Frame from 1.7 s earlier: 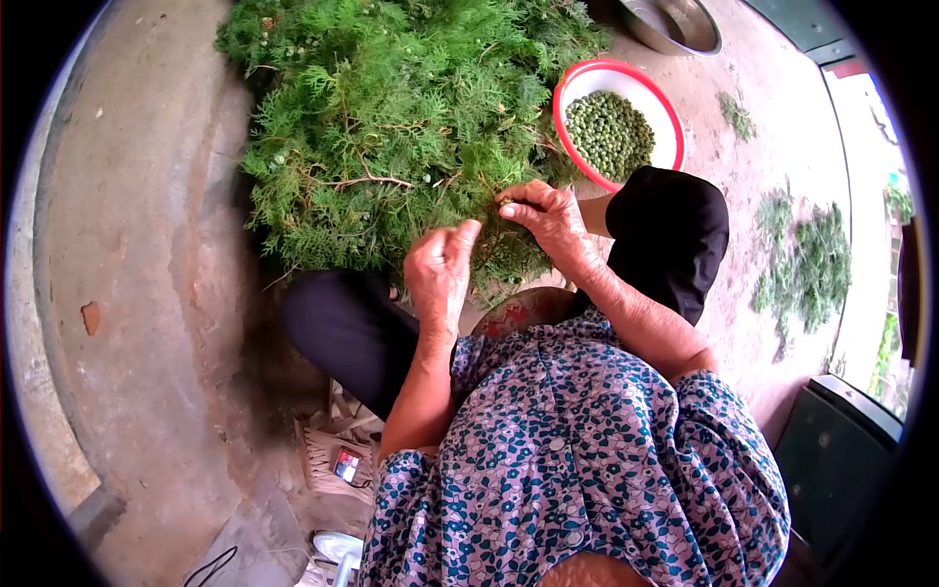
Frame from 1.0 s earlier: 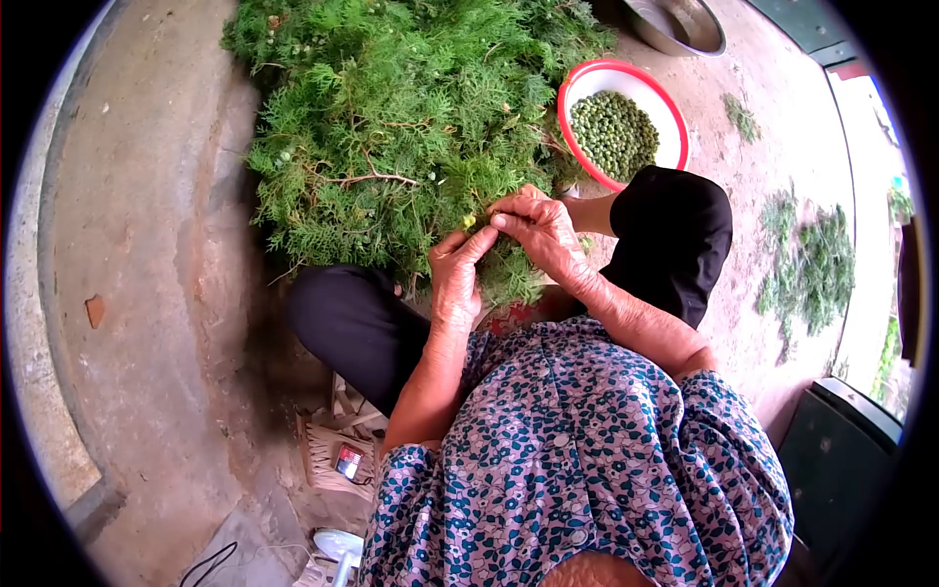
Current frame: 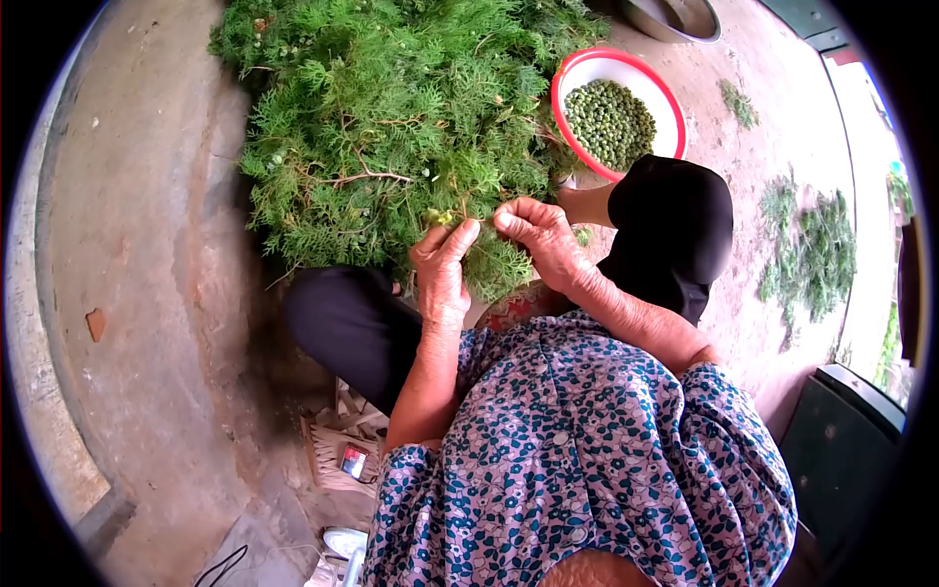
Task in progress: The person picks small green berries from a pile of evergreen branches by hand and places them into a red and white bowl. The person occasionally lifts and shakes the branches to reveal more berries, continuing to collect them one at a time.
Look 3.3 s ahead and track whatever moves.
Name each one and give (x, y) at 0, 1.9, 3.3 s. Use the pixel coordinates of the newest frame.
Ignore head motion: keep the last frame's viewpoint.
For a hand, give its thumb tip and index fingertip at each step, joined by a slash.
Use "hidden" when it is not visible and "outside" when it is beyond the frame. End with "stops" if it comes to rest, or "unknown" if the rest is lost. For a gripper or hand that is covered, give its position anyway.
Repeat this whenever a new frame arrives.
small evergreen sprig: (489, 254) (477, 199) (499, 237)
left hand: (472, 226)/(472, 222) (484, 227)/(481, 235) (495, 235)/(487, 236)
right hand: (499, 217)/(498, 223) (642, 116)/(633, 113) (511, 213)/(509, 218)

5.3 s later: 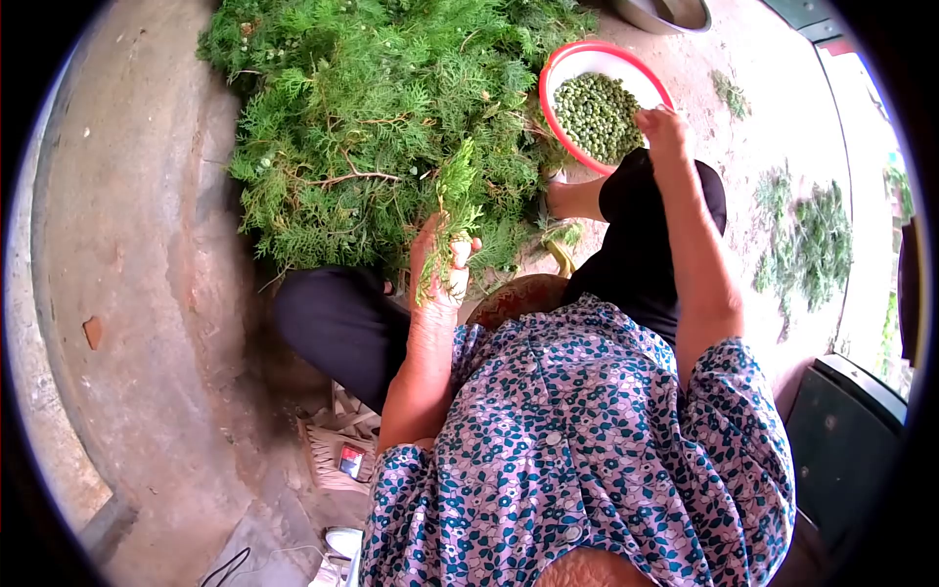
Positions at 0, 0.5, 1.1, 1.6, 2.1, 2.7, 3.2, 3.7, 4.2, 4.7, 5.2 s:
small evergreen sprig: (452, 213) (458, 224) (433, 216) (485, 277) (789, 169) hidden hidden hidden hidden hidden hidden
left hand: (437, 221)/(451, 221) (450, 225)/(466, 227) (440, 222)/(454, 220) (473, 232)/(478, 229) (339, 229)/(344, 225) (236, 206)/(240, 203) (211, 213)/(216, 207) (222, 205)/(227, 198) (223, 217)/(228, 205) (208, 214)/(221, 193) (230, 203)/(241, 182)
right hand: (649, 112)/(647, 107) (480, 223)/(472, 215) (613, 120)/(608, 112) (494, 239)/(466, 225) (807, 195)/(808, 189) (492, 143)/(489, 141) (425, 182)/(429, 169) (490, 145)/(493, 142) (539, 211)/(538, 215) (526, 287)/(525, 293) (511, 260)/(511, 260)

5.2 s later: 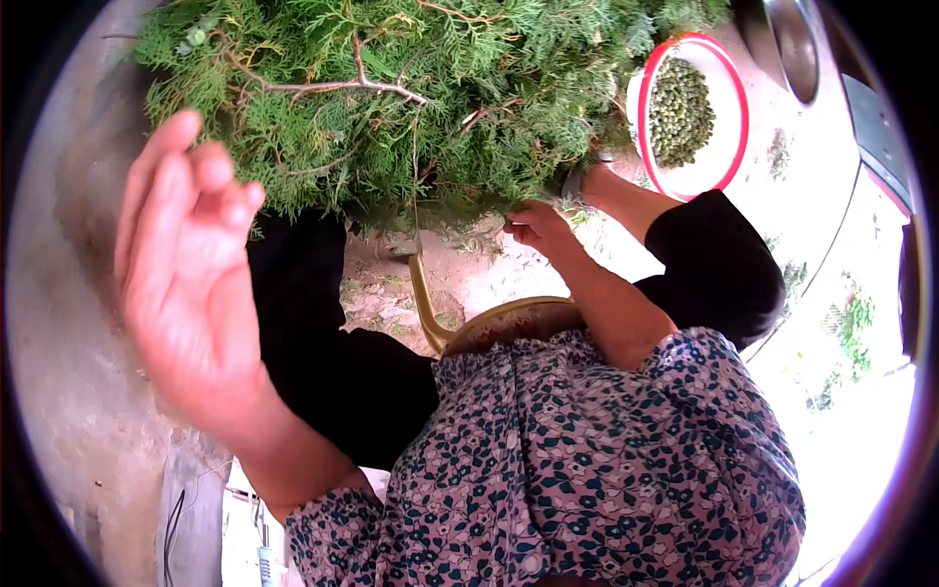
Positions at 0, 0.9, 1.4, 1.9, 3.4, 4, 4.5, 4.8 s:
forked evergreen branch with berries: (286, 76) (286, 76) (286, 76) (286, 76) (303, 30) outside outside outside
left hand: (167, 170)/(193, 111) (329, 110)/(345, 90) (230, 91)/(245, 64) (209, 94)/(223, 77) (216, 60)/(231, 42) (361, 3)/outside (337, 28)/outside (113, 69)/outside
right hand: (510, 209)/(509, 208) (667, 149)/(658, 149) (480, 115)/(478, 111) (476, 115)/(469, 116) (433, 144)/(443, 133) outside outside outside

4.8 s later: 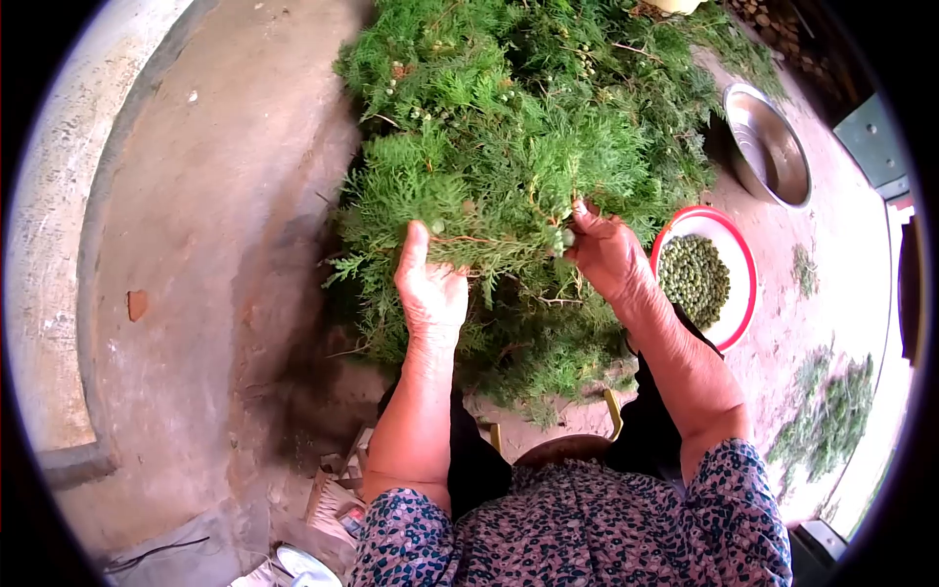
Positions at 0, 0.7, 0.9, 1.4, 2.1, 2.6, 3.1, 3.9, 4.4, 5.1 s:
forked evergreen branch with berries: (477, 220) (503, 210) (488, 213) (469, 219) (447, 218) (455, 222) (464, 226) (459, 218) (462, 228) (440, 227)
left hand: (414, 227)/(433, 202) (449, 242)/(399, 206) (451, 246)/(424, 219) (468, 247)/(458, 221) (478, 240)/(464, 222) (497, 242)/(487, 223) (501, 263)/(507, 242) (473, 242)/(482, 236) (516, 267)/(515, 260) (447, 224)/(454, 219)
right hand: (579, 203)/(565, 207) (594, 205)/(577, 208) (590, 201)/(573, 206) (581, 210)/(568, 215) (505, 295)/(503, 292) (516, 236)/(517, 200) (522, 228)/(518, 245) (533, 224)/(528, 223) (519, 246)/(517, 238) (581, 190)/(559, 190)

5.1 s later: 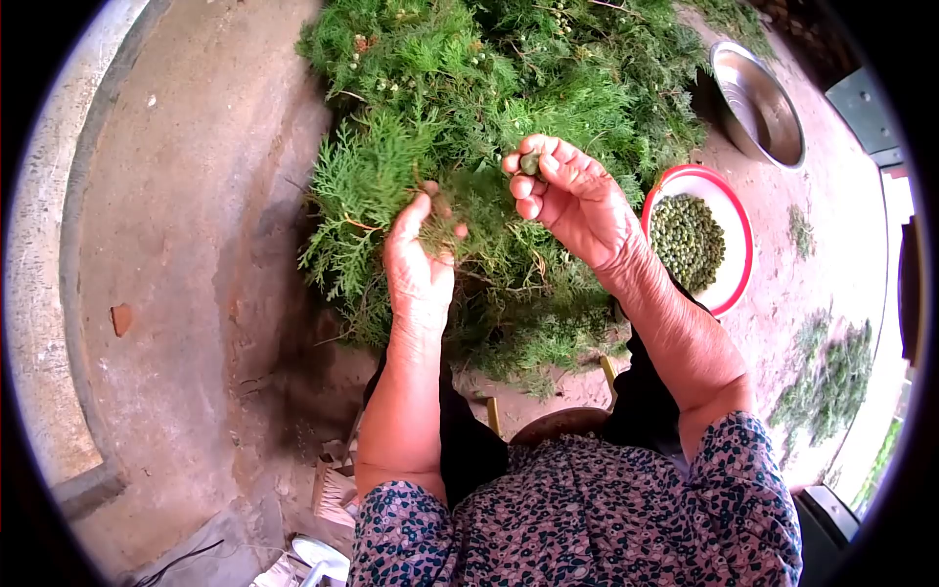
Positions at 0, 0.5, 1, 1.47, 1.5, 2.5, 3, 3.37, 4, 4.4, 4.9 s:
forked evergreen branch with berries: (411, 198) (422, 194) (433, 203) (440, 191) (441, 189) (442, 193) (427, 194) (430, 203) (438, 191) (447, 187) (456, 198)
handful of small green berries: (530, 164) (505, 243) (529, 217) (526, 218) (526, 219) hidden hidden hidden (540, 221) hidden hidden
left hand: (418, 195)/(425, 189) (390, 193)/(403, 192) (326, 212)/(336, 200) (282, 239)/(260, 233) (284, 242)/(261, 234) (502, 249)/(491, 224) (470, 222)/(470, 203) (479, 223)/(471, 204) (492, 214)/(485, 200) (497, 221)/(480, 203) (507, 220)/(497, 216)
right hand: (555, 148)/(531, 149) (494, 210)/(482, 209) (515, 181)/(523, 201) (511, 185)/(520, 198) (511, 186)/(520, 198) (485, 225)/(497, 239) (492, 226)/(501, 202) (480, 232)/(491, 199) (524, 185)/(518, 183) (497, 218)/(502, 187) (504, 212)/(508, 205)

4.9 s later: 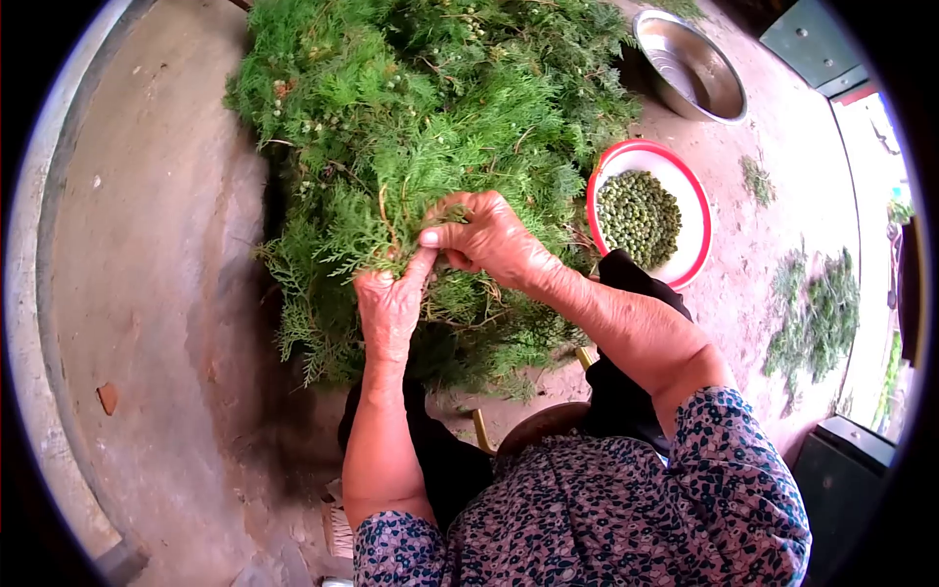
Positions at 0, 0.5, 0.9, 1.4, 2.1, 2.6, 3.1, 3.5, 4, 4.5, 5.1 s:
forked evergreen branch with berries: (374, 235) (404, 216) (421, 192) (406, 210) (360, 245) (362, 246) (377, 250) (360, 244) (369, 246) stops
handful of small green berries: hidden hidden hidden hidden (475, 246) (503, 258) (497, 251) (493, 247) (474, 279) (468, 280) (669, 190)
left hand: (428, 245)/(419, 242) (434, 252)/(424, 242) (430, 232)/(413, 233) (436, 245)/(415, 224) (413, 254)/(402, 241) (402, 244)/(406, 243) (427, 257)/(421, 250) (393, 239)/(398, 241) (419, 250)/(410, 235) (417, 262)/(411, 245) (398, 248)/(377, 235)
right hand: (422, 239)/(427, 230) (429, 237)/(441, 229) (458, 211)/(462, 216) (445, 245)/(450, 215) (450, 210)/(440, 207) (458, 224)/(449, 222) (432, 249)/(430, 239) (461, 214)/(455, 211) (432, 242)/(428, 247) (437, 253)/(430, 257) (666, 166)/(662, 167)

